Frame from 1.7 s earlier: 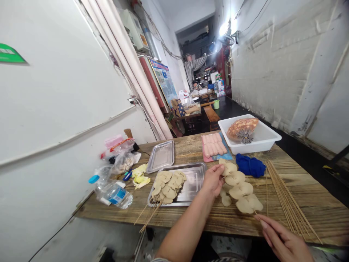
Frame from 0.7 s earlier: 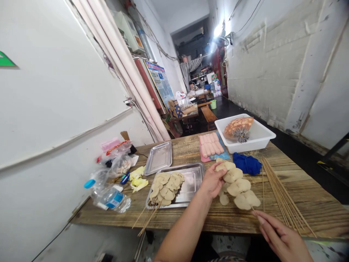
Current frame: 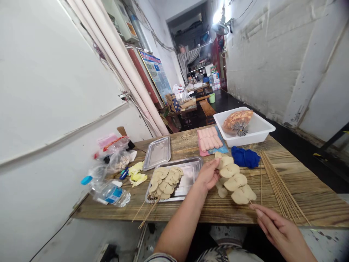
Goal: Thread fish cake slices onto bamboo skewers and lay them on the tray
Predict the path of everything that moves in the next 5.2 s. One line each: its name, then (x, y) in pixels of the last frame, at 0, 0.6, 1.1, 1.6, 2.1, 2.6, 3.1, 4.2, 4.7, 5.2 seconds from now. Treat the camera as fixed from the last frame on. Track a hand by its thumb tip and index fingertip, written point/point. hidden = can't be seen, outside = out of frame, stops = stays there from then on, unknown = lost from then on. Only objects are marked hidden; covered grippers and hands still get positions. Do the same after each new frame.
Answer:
left hand: (220, 158)/(224, 159) (218, 159)/(223, 157) (229, 173)/(234, 172) (230, 172)/(233, 174) (220, 164)/(226, 165) (223, 166)/(227, 167) (213, 159)/(216, 160) (216, 160)/(218, 158) (222, 164)/(220, 160) (219, 162)/(220, 161)
right hand: (257, 214)/(250, 206) (253, 209)/(247, 201) (247, 206)/(241, 201) (245, 208)/(240, 203) (246, 210)/(240, 204) stops

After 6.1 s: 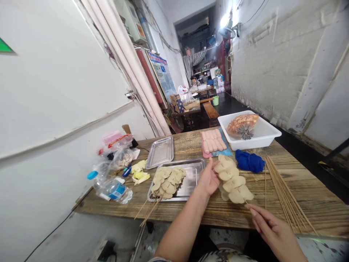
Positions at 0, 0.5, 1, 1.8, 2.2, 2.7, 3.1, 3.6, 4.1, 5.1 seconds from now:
bamboo skewer loaded with fish cake slices: (233, 182) (215, 181) (199, 180) (172, 180) stops
thin bamboo skewer: hidden hidden hidden hidden hidden hidden hidden (292, 193) (298, 192) (245, 203)
left hand: (213, 159)/(221, 162) (205, 175)/(207, 171) (189, 212)/(195, 213) (161, 217)/(166, 225) (189, 214)/(191, 212) (222, 189)/(224, 184) (223, 170)/(223, 167) (223, 164)/(224, 162) (231, 157)/(227, 155) (222, 163)/(218, 159)

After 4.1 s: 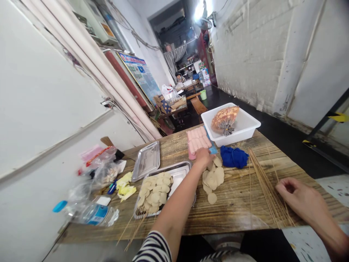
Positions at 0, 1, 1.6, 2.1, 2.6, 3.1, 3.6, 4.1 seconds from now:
thin bamboo skewer: (279, 183) (227, 207) (256, 198) (237, 199) (215, 206) (215, 204) (217, 202) (217, 200)
oval fish cake slice: (212, 160) (203, 167) (197, 167) (195, 171) (196, 171) (195, 172) (198, 173) (199, 172)
left hand: (215, 156)/(211, 154) (200, 168)/(197, 163) (191, 169)/(189, 165) (189, 173)/(189, 168) (189, 174)/(190, 169) (190, 174)/(191, 170) (195, 176)/(196, 171) (196, 175)/(196, 171)
right hand: (277, 185)/(280, 188) (237, 227)/(231, 216) (247, 227)/(244, 219) (233, 199)/(233, 194) (213, 207)/(211, 197) (214, 206)/(211, 197) (215, 203)/(213, 194) (214, 202)/(212, 193)

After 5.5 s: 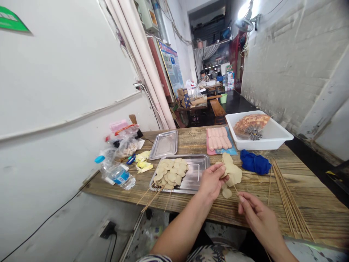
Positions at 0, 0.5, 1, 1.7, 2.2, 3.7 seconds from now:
oval fish cake slice: (230, 169) (232, 170) (233, 170) (235, 171) (236, 172) (238, 175)
left hand: (227, 167)/(225, 165) (230, 169)/(226, 164) (232, 171)/(227, 165) (231, 168)/(230, 166) (233, 169)/(229, 169) (233, 169)/(236, 170)
right hand: (240, 199)/(236, 195) (241, 197)/(237, 193) (243, 199)/(238, 194) (248, 198)/(242, 194) (249, 200)/(242, 193) (247, 198)/(240, 195)

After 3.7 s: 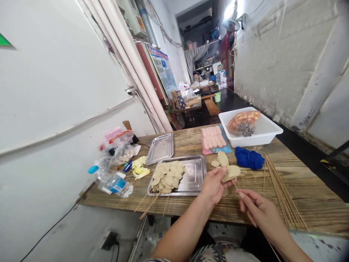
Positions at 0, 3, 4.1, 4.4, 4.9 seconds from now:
thin bamboo skewer: (242, 196) hidden (250, 209) stops
oval fish cake slice: (231, 172) hidden (247, 205) stops
oval fish cake slice: hidden (234, 162) (224, 160) (225, 162) (226, 162)
left hand: (226, 167)/(229, 168) (234, 159)/(232, 158) (220, 160)/(218, 159) (223, 161)/(219, 159) (224, 162)/(221, 160)

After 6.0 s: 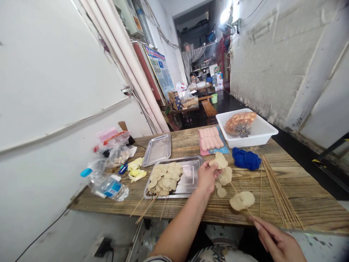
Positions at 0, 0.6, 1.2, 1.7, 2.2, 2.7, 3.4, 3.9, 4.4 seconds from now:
thin bamboo skewer: (245, 205) (244, 203) (245, 201) (246, 202) (247, 201) (246, 203) (245, 199) (248, 198) (267, 185)
oval fish cake slice: (242, 201) (242, 199) (242, 198) (243, 198) (244, 197) (243, 199) (242, 194) (243, 189) (266, 185)
oval fish cake slice: (220, 160) (221, 160) (222, 160) (223, 160) (223, 159) (226, 165) (230, 169) (238, 176) (258, 172)
left hand: (218, 163)/(214, 161) (220, 163)/(216, 162) (222, 164)/(219, 161) (221, 163)/(219, 162) (224, 164)/(222, 163) (222, 162)/(224, 163) (226, 166)/(228, 166) (237, 174)/(238, 174) (220, 167)/(220, 164)
right hand: (256, 229)/(248, 218) (255, 226)/(247, 216) (255, 225)/(248, 215) (258, 225)/(249, 214) (258, 224)/(250, 214) (257, 225)/(249, 216) (255, 220)/(247, 211) (255, 211)/(247, 205) (277, 210)/(272, 203)

